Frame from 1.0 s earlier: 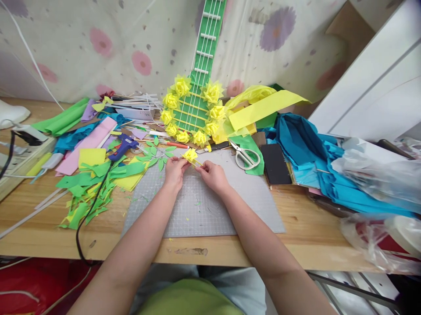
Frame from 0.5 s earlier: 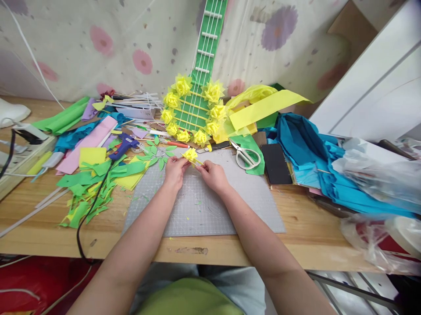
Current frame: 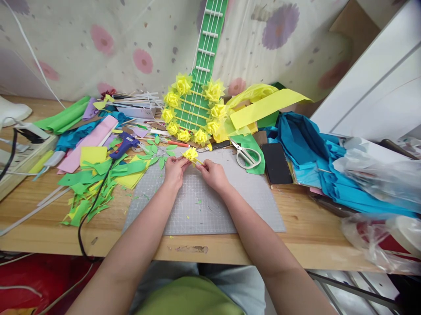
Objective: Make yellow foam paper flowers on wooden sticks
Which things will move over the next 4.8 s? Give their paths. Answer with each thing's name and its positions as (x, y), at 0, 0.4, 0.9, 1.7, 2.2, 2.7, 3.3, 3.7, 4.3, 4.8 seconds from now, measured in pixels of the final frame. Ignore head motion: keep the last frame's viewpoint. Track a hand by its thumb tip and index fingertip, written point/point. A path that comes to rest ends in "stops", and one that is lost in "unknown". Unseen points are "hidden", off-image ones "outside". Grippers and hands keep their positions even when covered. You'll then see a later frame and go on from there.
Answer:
yellow foam flower on wooden stick: (191, 154) (192, 154) (193, 156) (178, 150) (199, 158) (206, 152) (206, 153) (206, 152) (204, 154) (203, 157)
left hand: (188, 159)/(176, 158) (187, 157)/(177, 157) (189, 157)/(177, 157) (175, 153)/(165, 155) (196, 158)/(187, 155) (199, 159)/(195, 161) (203, 163)/(196, 161) (202, 165)/(201, 162) (200, 166)/(205, 162) (199, 163)/(200, 159)
right hand: (197, 166)/(201, 171) (199, 165)/(203, 171) (199, 167)/(203, 173) (202, 169)/(204, 170) (204, 165)/(206, 168) (208, 161)/(209, 164) (207, 162)/(209, 165) (206, 162)/(208, 166) (208, 161)/(209, 165) (205, 163)/(207, 167)

